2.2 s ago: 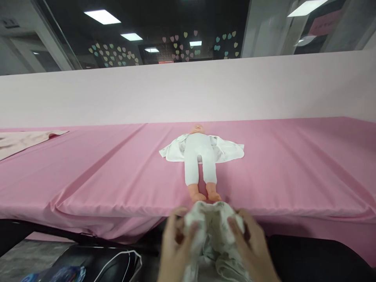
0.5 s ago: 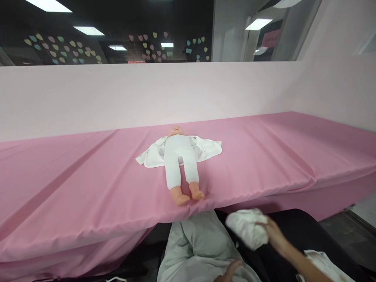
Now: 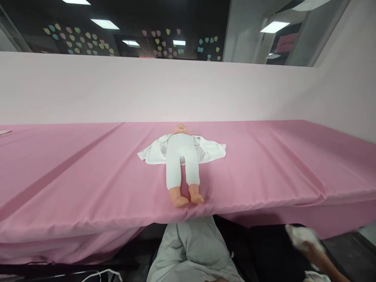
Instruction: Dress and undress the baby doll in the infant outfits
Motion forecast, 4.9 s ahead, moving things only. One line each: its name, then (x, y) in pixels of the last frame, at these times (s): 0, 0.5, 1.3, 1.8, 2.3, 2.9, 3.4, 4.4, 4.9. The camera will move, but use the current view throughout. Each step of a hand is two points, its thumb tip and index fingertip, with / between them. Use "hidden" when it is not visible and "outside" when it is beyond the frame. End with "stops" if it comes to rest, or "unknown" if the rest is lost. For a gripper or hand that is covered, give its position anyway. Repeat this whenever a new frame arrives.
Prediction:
baby doll: (182, 152) (182, 152) (179, 151) (181, 151) (182, 151) (181, 149) (182, 145) (137, 137) (132, 138)
white baby pants with gray-green print: (271, 248) (313, 263) stops
white baby shirt with gray-green print: (203, 150) (203, 150) (200, 150) (200, 151) (200, 152) (201, 151) (205, 158) (190, 162) (183, 163)

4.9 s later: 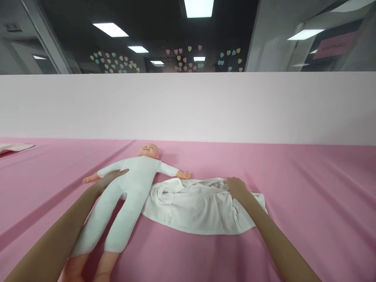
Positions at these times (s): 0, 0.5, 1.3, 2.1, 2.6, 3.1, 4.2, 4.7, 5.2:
baby doll: (133, 179) (134, 176) (129, 189) stops
left hand: (129, 168)/(124, 173) (128, 169)/(123, 163) unknown

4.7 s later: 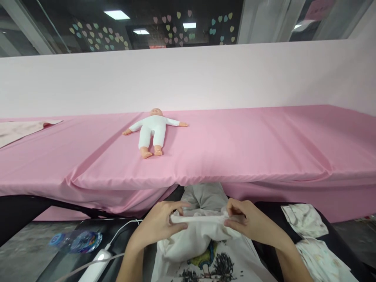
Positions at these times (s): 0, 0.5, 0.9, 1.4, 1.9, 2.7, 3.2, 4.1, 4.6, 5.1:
white baby shirt with gray-green print: (197, 233) (196, 202) (203, 213) (205, 207) (203, 207) (221, 215) (219, 212) (203, 194) (215, 228) (209, 198)
left hand: (184, 223)/(190, 211) (167, 193)/(167, 200) (170, 216)/(160, 221) (164, 197)/(157, 204) (162, 200)/(151, 208) (197, 237)/(220, 242) (194, 234)/(207, 237) (166, 182)/(158, 189) (179, 199)/(163, 216) (188, 176)/(181, 182)
right hand: (226, 221)/(232, 218) (232, 211)/(239, 217) (235, 211)/(228, 209) (246, 194)/(237, 196) (249, 193)/(240, 193) (249, 190)/(242, 189) (253, 190)/(249, 194) (240, 165)/(242, 167) (237, 219)/(230, 218) (232, 167)/(229, 170)

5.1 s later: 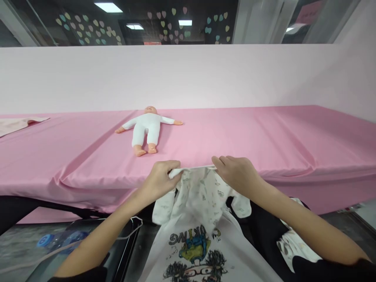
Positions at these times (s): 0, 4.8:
white baby shirt with gray-green print: (200, 193) (335, 183)
left hand: (180, 172)/(172, 178) (215, 212)/(215, 210)
right hand: (222, 163)/(219, 166) (312, 209)/(314, 204)

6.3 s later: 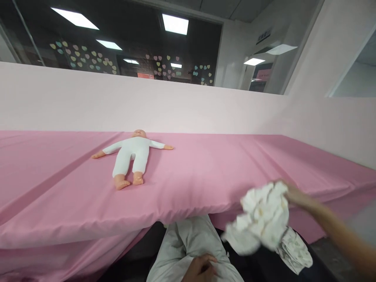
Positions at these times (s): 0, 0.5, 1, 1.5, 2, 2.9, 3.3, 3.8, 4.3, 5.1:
white baby shirt with yellow print: (264, 213) (224, 165) (222, 165) (224, 165) (198, 128) (169, 150) (179, 142) (175, 143) (169, 141) (176, 147)
white baby pants with yellow print: (242, 237) (221, 174) (220, 174) (223, 170) stops
left hand: (215, 268)/(220, 264) (215, 266)/(219, 264) (218, 268)/(221, 266) (208, 173)/(212, 173) (193, 126)/(203, 130) (169, 127)/(167, 129) (179, 130)/(173, 136) (176, 124)/(172, 130) (136, 123)/(134, 125) (174, 129)/(179, 130)
right hand: (276, 193)/(273, 197) (232, 174)/(223, 170) (217, 164)/(217, 161) (216, 166)/(215, 164) (205, 116)/(202, 118) (173, 139)/(168, 137) (185, 129)/(178, 128) (176, 130)/(173, 124) (189, 124)/(188, 122) (182, 129)/(179, 128)

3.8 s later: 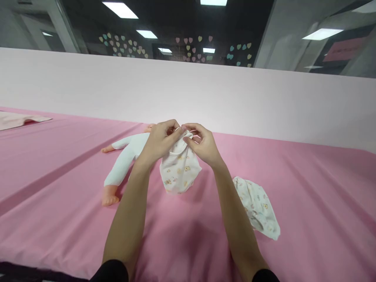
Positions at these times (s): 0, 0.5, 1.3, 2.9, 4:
white baby shirt with yellow print: (179, 164) (172, 157) (179, 174) (186, 184) (192, 171)
left hand: (186, 128)/(179, 138) (125, 121)/(121, 125) (180, 140)/(190, 140) (164, 151)/(164, 151) unknown
right hand: (186, 138)/(181, 127) (212, 128)/(209, 124) (197, 137)/(191, 136) (218, 161)/(217, 161) (136, 147)/(140, 149)

